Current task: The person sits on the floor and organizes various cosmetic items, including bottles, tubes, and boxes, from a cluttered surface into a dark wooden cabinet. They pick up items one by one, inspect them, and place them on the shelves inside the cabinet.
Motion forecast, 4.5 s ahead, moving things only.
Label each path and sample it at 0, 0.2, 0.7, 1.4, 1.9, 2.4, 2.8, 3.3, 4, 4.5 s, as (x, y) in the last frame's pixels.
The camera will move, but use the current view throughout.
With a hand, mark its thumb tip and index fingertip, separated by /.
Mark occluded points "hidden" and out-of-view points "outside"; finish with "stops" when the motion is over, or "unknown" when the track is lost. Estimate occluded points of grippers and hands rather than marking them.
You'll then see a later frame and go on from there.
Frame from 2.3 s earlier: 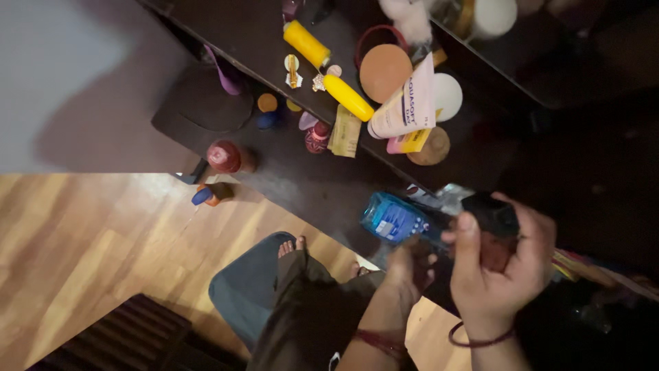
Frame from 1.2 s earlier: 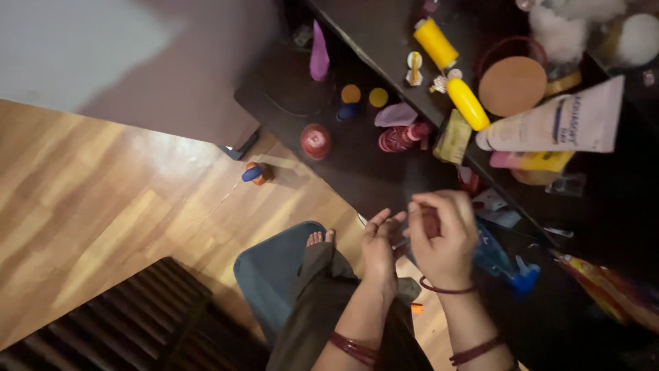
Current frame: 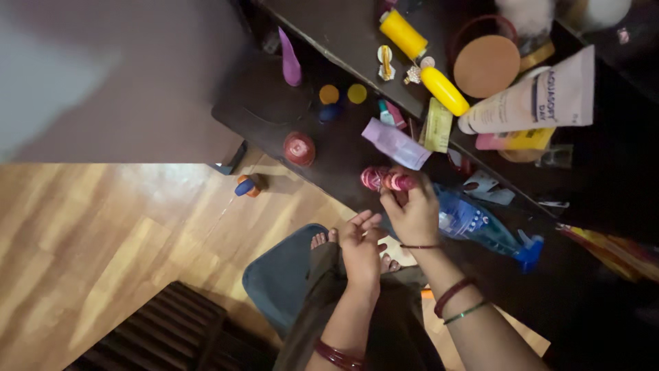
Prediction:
red painted wooden ornamental container: (386, 180) (393, 202) (403, 231) (408, 210) stops
blue spray bottle: (481, 226) (481, 226) (481, 226) (466, 236) (490, 265) (486, 271) (474, 279) (434, 292) (446, 250) (453, 245)
brown cloth: (401, 198) (409, 220) (467, 257) (489, 273) (511, 271) (542, 268) (534, 255) (503, 264) (503, 265) (513, 278)
left hand: (374, 228)/(369, 213) (383, 238)/(371, 209) (411, 236)/(399, 208) (406, 223)/(361, 202) (515, 285)/(535, 251) (503, 281)/(529, 235) (508, 309)/(490, 268) (484, 305)/(464, 276) (500, 261)/(492, 224) (419, 265)/(376, 225)
right hand: (384, 187)/(394, 175) (393, 211)/(402, 195) (458, 246)/(465, 240) (513, 246)/(495, 250) (517, 277)/(525, 270) (558, 276)/(561, 243) (552, 255)/(532, 223) (531, 244)/(510, 240) (518, 264)/(511, 240) (528, 272)/(525, 247)

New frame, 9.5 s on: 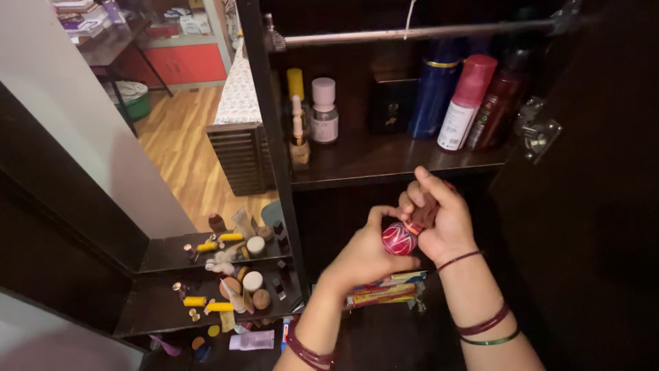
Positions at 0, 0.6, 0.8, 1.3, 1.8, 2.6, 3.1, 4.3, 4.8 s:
red painted wooden ornamental container: (406, 233) (404, 201) (396, 192) (417, 219) (412, 210) (394, 165) (373, 172) (391, 182) (389, 169)
brown cloth: (425, 210) (420, 191) (424, 200) (424, 209) (426, 192) (405, 196) (388, 228) hidden hidden
left hand: (413, 260)/(392, 208) (409, 226)/(376, 205) (404, 219)/(373, 195) (416, 223)/(400, 222) (376, 203)/(368, 201) (378, 186)/(377, 190) (350, 186)/(368, 169) (407, 187)/(388, 165) (393, 175)/(381, 158)
right hand: (423, 171)/(430, 194) (450, 172)/(423, 168) (445, 176)/(434, 168) (435, 173)/(423, 195) (417, 173)/(416, 185) (389, 190)/(416, 146) (385, 226)/(381, 211) (408, 163)/(408, 137) (416, 183)/(412, 163)

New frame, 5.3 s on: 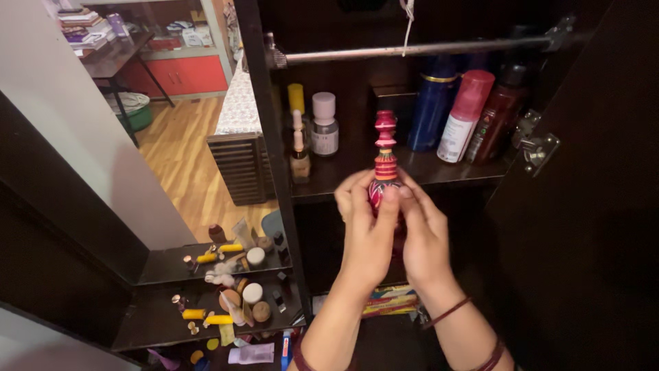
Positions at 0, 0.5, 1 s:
red painted wooden ornamental container: (385, 180) (369, 190) (379, 190)
brown cloth: hidden (407, 241) (415, 229)
left hand: (394, 196)/(377, 174) (387, 185)/(375, 171) (400, 184)/(387, 177)
right hand: (407, 191)/(393, 172) (406, 214)/(396, 234) (389, 235)/(426, 201)

